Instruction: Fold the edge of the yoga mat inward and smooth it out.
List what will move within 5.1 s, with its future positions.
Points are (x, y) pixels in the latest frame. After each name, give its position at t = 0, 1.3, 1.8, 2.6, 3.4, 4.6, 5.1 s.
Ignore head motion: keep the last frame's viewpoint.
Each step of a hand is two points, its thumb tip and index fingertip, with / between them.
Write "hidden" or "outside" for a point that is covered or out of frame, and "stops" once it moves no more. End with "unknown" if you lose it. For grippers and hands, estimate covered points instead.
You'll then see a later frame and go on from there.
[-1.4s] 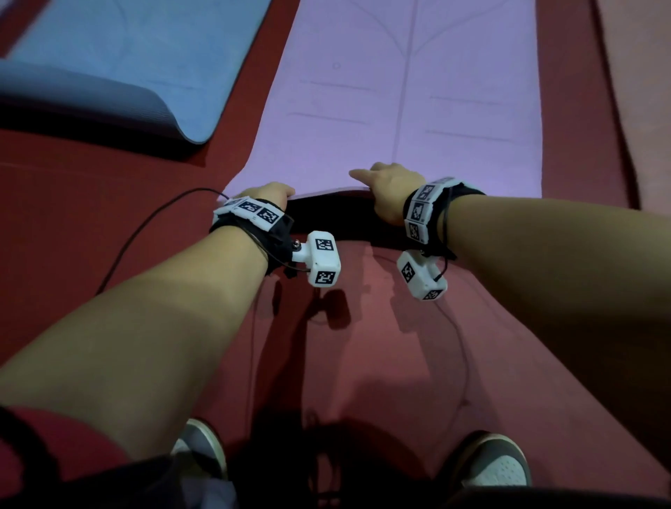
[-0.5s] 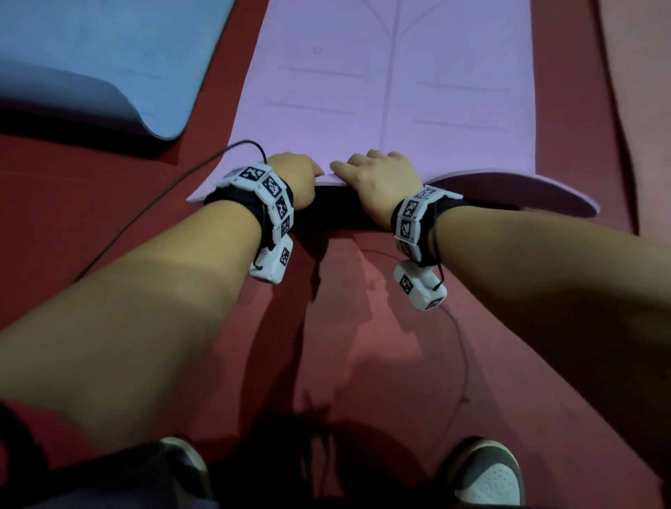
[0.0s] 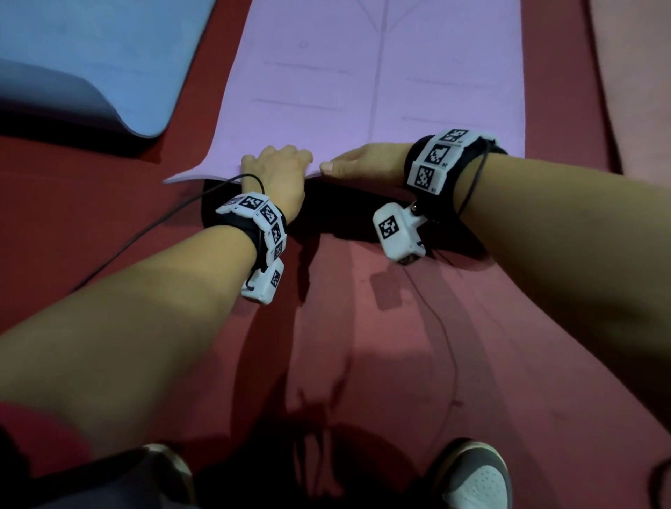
purple yoga mat: (375, 86) (377, 95) (376, 99) (367, 131) (371, 112) (367, 146) (372, 149)
left hand: (291, 173)/(303, 163) (306, 167)/(301, 147) (288, 157)/(293, 144) (364, 262)/(362, 218) (372, 190)/(381, 174) (319, 258)/(306, 223) (303, 240)/(278, 198)
right hand: (324, 165)/(330, 176) (355, 149)/(356, 143) (353, 147)/(343, 137) (392, 259)/(373, 216) (421, 181)/(415, 175) (370, 253)/(395, 237) (338, 258)/(344, 241)

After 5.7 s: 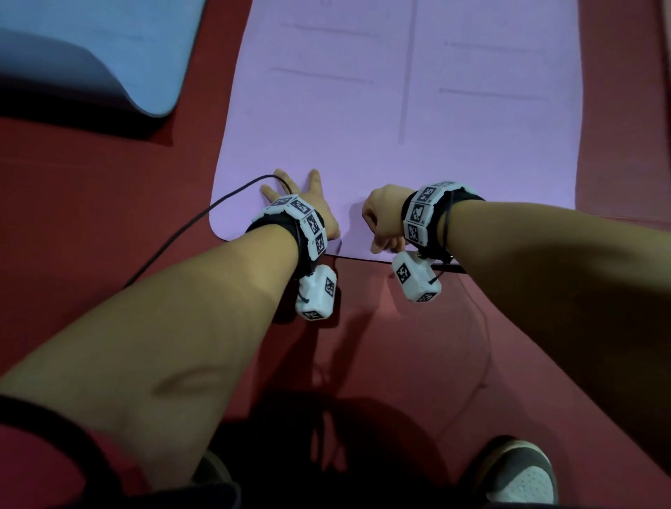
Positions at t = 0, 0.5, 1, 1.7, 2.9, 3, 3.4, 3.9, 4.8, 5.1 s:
purple yoga mat: (404, 126) (404, 112) (407, 132) (314, 84) stops
blue yoga mat: (94, 50) (94, 50) (94, 50) (94, 50) (94, 50) (94, 50) (94, 50) (94, 50) (49, 20) outside
left hand: (332, 231)/(311, 169) (309, 218)/(306, 193) (319, 233)/(301, 189) (108, 87)/(117, 119) unknown
right hand: (377, 251)/(382, 234) (347, 220)/(354, 213) (335, 230)/(347, 215) (239, 88)/(294, 127) unknown

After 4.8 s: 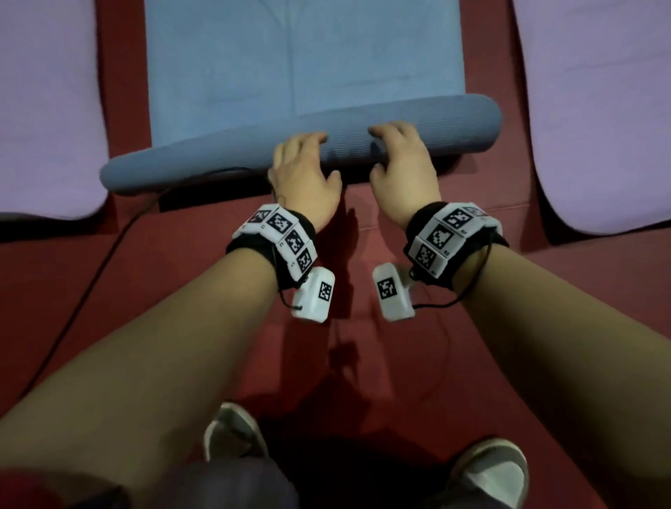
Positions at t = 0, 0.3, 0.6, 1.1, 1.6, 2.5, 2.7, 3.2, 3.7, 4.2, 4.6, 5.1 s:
blue yoga mat: (302, 84) (294, 58) (293, 76) (287, 92) (293, 94) (297, 91) (295, 89) (295, 93) (298, 101) (300, 109) (301, 121) (302, 104)
left hand: (332, 173)/(321, 138) (330, 123)/(319, 97) (326, 184)/(318, 162) (332, 232)/(319, 223) (316, 222)/(314, 213) (364, 197)/(353, 206) (368, 195)/(357, 198) (384, 213)/(376, 160) (373, 196)/(375, 147) (398, 232)/(406, 182) (414, 233)/(409, 193) (408, 228)/(409, 195)
right hand: (382, 169)/(373, 133) (379, 133)/(370, 96) (386, 168)/(381, 148) (403, 205)/(414, 200) (450, 211)/(478, 206) (436, 162)/(443, 163) (435, 165)/(443, 162) (427, 158)/(430, 159) (430, 139)/(418, 149) (449, 176)/(497, 149) (440, 200)/(462, 172) (441, 201)/(461, 170)

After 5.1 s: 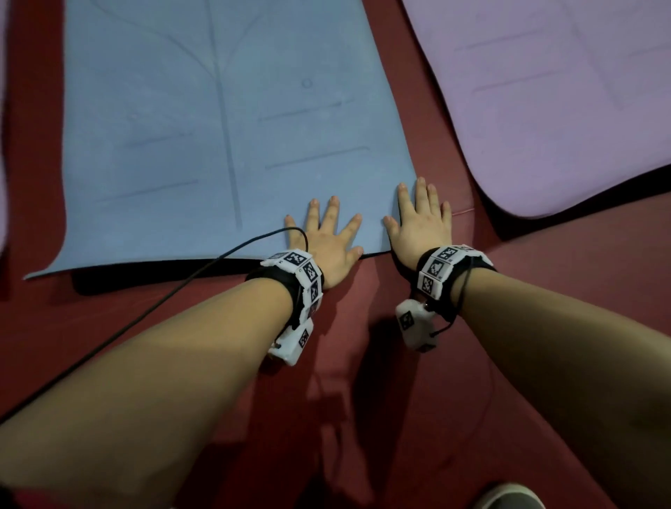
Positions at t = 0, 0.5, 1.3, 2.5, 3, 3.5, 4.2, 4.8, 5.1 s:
blue yoga mat: (229, 131) (222, 109) (209, 92) (209, 98) (216, 110) (217, 113) (213, 102) (203, 109) (201, 119)
left hand: (360, 248)/(356, 214) (356, 246)/(337, 220) (281, 192)/(301, 142) (316, 199)/(299, 161) (292, 196)/(294, 162) (275, 185)/(284, 162) (330, 218)/(303, 173) (215, 246)/(213, 253) (197, 268)/(187, 258)
right hand: (389, 217)/(403, 185) (422, 205)/(426, 214) (395, 183)/(388, 179) (329, 130)/(335, 150) unknown

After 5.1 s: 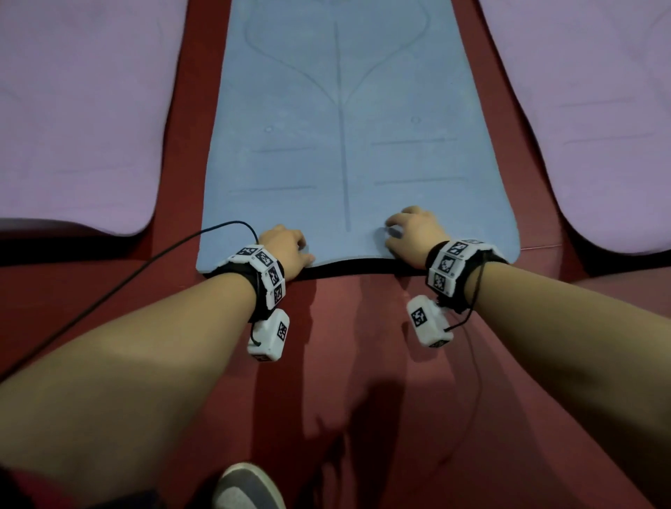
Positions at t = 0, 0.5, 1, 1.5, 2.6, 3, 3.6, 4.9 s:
blue yoga mat: (346, 136) (325, 130) (337, 115) (344, 102) (348, 113) (346, 119) (346, 127) (344, 124)
left hand: (312, 257)/(301, 248) (245, 280)/(260, 251) (220, 253)/(237, 228) (223, 206)/(227, 169) (257, 161)/(251, 175) (267, 192)/(259, 209) (257, 219)/(219, 214) (247, 240)/(231, 238)
right hand: (386, 242)/(386, 228) (291, 284)/(296, 250) (286, 238)/(273, 230) (307, 185)/(284, 169) (312, 182)/(303, 179) (287, 229)/(266, 208) (286, 237)/(276, 209) (336, 255)/(310, 231)

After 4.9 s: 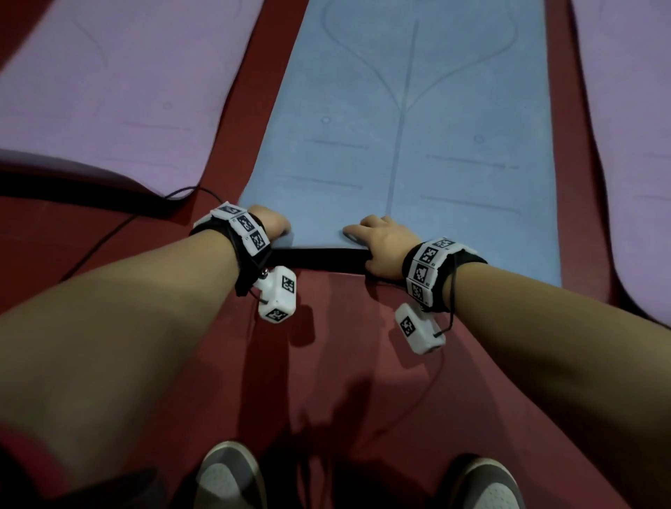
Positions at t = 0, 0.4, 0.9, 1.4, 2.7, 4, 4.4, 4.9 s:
blue yoga mat: (407, 131) (407, 123) (411, 112) (411, 124) (407, 140) (400, 156) (392, 150) (392, 150)
left hand: (284, 226)/(268, 221) (329, 246)/(330, 218) (326, 187)/(340, 179) (348, 200)/(354, 173) (342, 238)/(334, 205) (313, 238)/(304, 239) (296, 242)/(290, 231) unknown
right hand: (368, 261)/(347, 231) (373, 222)/(365, 216) (371, 191)/(368, 192) (370, 199)/(391, 192) (365, 238)/(386, 208) (350, 230)/(358, 228) (332, 212)/(347, 193) unknown

